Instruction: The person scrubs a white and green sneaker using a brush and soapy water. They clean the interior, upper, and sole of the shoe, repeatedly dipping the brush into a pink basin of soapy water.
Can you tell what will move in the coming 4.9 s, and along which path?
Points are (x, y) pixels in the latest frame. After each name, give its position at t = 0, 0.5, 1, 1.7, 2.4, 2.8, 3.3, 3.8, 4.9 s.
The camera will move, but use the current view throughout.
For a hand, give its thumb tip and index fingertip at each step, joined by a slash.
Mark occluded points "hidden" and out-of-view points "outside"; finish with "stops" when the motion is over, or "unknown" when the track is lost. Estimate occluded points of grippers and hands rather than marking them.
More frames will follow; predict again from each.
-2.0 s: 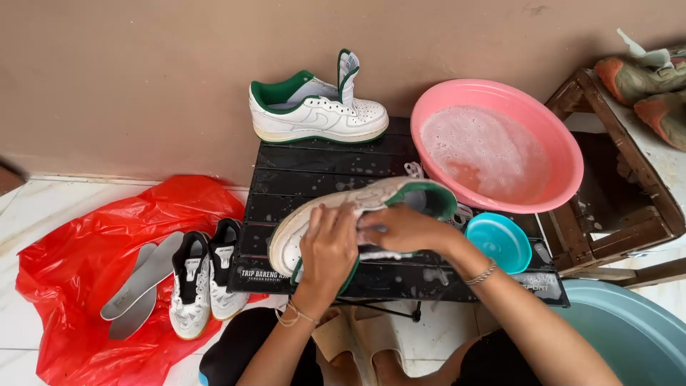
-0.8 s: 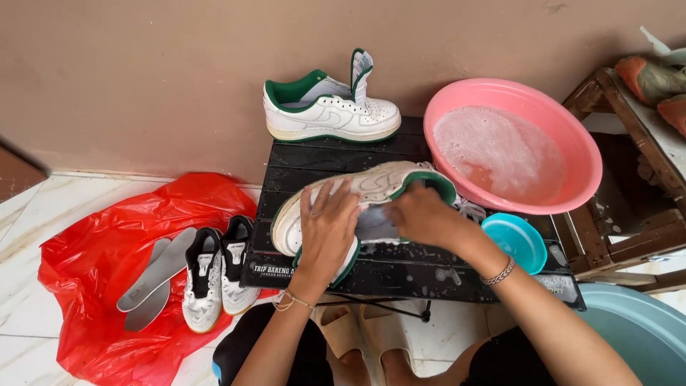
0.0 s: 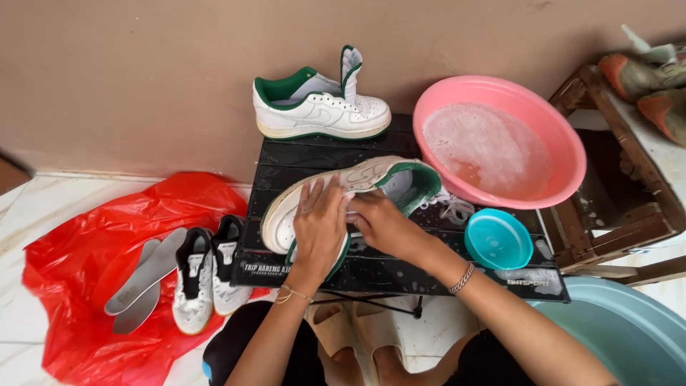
white and green sneaker: (348, 202) (349, 203) (354, 211) (354, 207) (357, 208) (354, 215) (377, 232) (387, 236) (386, 236)
pale blue scrub brush: (359, 212) (361, 214) (363, 213) (368, 199) (378, 202) (406, 178) (400, 175) (385, 192) (377, 191)
left hand: (350, 195)/(343, 193) (355, 196)/(346, 193) (349, 198)/(345, 202) (353, 194)/(347, 198) (354, 197)/(349, 193) (347, 187)/(343, 193) (359, 216)/(353, 207) (376, 213)/(349, 196) (369, 214)/(352, 198)
right hand: (352, 217)/(346, 218) (351, 222)/(344, 220) (360, 221)/(352, 219) (357, 221)/(344, 221) (383, 210)/(371, 209) (424, 169)/(412, 180) (413, 147)/(406, 157) (363, 176)/(388, 160) (377, 218)/(381, 164)

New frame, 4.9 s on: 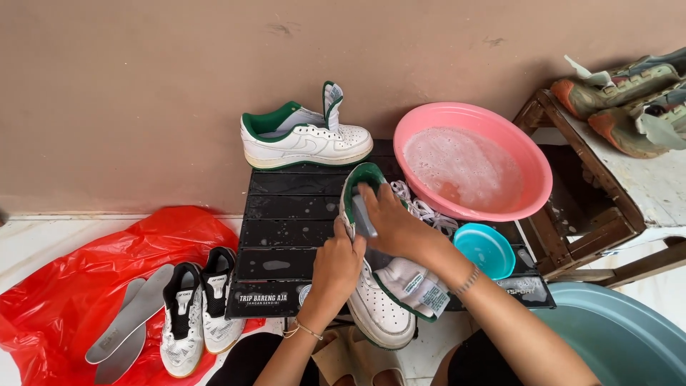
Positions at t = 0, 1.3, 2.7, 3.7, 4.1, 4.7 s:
pale blue scrub brush: (364, 214) (360, 214) (362, 215) (377, 195) (371, 194) (371, 204)
right hand: (365, 240)/(366, 189) (363, 243)/(357, 196) (356, 240)/(361, 191) (370, 214)/(384, 173) (370, 205)/(369, 178) (368, 236)/(365, 208)

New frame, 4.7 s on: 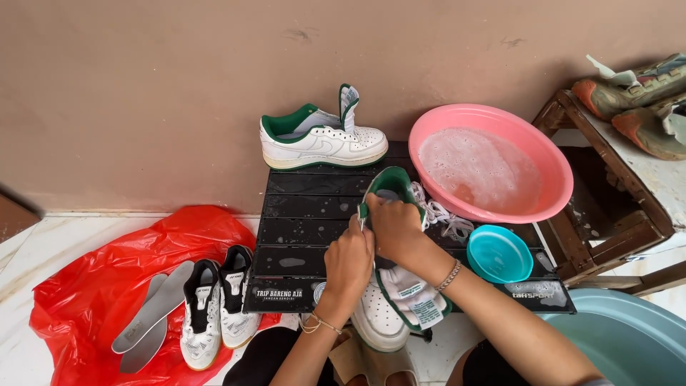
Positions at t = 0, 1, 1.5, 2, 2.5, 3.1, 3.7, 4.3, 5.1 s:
white and green sneaker: (386, 259) (383, 251) (385, 252) (386, 251) (385, 248) (387, 247) (388, 251) (392, 251) (401, 248)
pale blue scrub brush: (386, 204) (371, 205) (363, 209) (358, 202) (356, 200) (361, 213) (368, 220) (477, 181) (376, 202)
left hand: (366, 231)/(357, 219) (366, 238)/(344, 213) (361, 242)/(346, 212) (360, 244)/(350, 212) (357, 243)/(349, 212) (359, 241)/(346, 211) (358, 240)/(346, 210) (367, 239)/(356, 207) (381, 235)/(367, 204)
right hand: (383, 236)/(380, 208) (363, 215)/(377, 182) (365, 234)/(364, 198) (359, 223)/(359, 183) (359, 220)/(357, 181) (356, 237)/(351, 200) (368, 248)/(361, 213) (456, 193)/(485, 174) (385, 207)/(385, 181)

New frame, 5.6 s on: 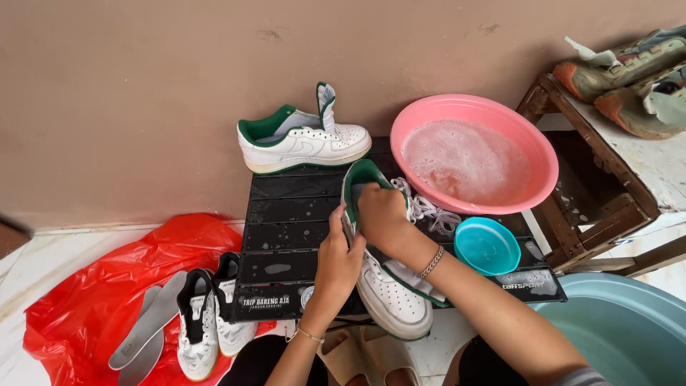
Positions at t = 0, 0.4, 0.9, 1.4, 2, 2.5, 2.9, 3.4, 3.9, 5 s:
pale blue scrub brush: (362, 202) (362, 204) (364, 210) (369, 215) (380, 237) (380, 237) (380, 237) (375, 226) (368, 204) (365, 207)
right hand: (372, 213)/(372, 199) (368, 208)/(367, 204) (369, 236)/(368, 192) (363, 246)/(376, 212) (369, 208)/(377, 212) (372, 200)/(373, 205) (367, 199)/(366, 208) (376, 234)/(391, 238) (367, 227)/(366, 186) (368, 232)/(361, 196)

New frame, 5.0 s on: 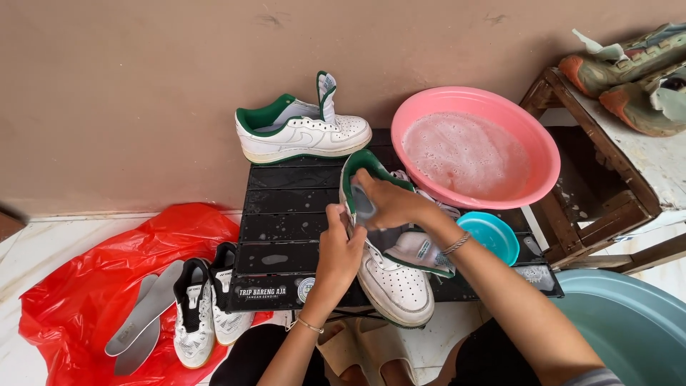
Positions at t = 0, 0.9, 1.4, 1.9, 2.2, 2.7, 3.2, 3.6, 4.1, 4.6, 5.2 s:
pale blue scrub brush: (362, 202) (367, 185) (361, 181) (367, 184) (363, 189) (363, 196) (363, 195) (364, 190) (362, 189) (366, 180) (361, 174)
left hand: (359, 227)/(348, 212) (363, 231)/(346, 197) (363, 230)/(343, 196) (361, 231)/(347, 197) (360, 229)/(346, 196) (360, 227)/(345, 195) (359, 225)/(346, 194) (359, 223)/(346, 192) (360, 224)/(346, 194) stops
right hand: (365, 227)/(358, 191) (362, 192)/(371, 167) (357, 197)/(366, 179) (366, 208)/(366, 185) (363, 214)/(361, 198) (374, 220)/(369, 204) (375, 218)/(375, 205) (375, 199)/(371, 198) (376, 198)/(373, 196) (374, 191)/(372, 188) (365, 189)/(364, 183)

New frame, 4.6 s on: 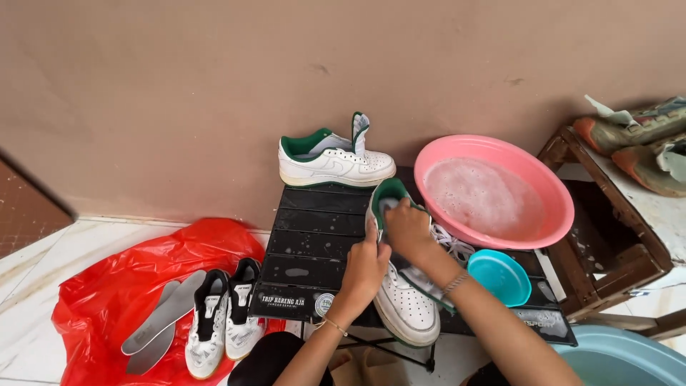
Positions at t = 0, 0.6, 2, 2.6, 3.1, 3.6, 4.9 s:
white and green sneaker: (401, 264) (405, 262) (409, 258) (408, 257) (399, 258) (389, 259) (378, 253)
pale blue scrub brush: (390, 210) (384, 205) (447, 196) (478, 198) (418, 221) (405, 273) (402, 255)
left hand: (384, 246)/(374, 221) (385, 245)/(374, 222) (429, 289)/(417, 269) (433, 272)/(429, 246) (383, 228)/(390, 229) (373, 229)/(379, 233) (374, 232)/(370, 242)
right hand: (396, 222)/(395, 219) (387, 219)/(387, 214) (445, 184)/(439, 178) (464, 209)/(485, 178) (409, 228)/(419, 198) (391, 290)/(395, 257) (391, 269)/(386, 239)

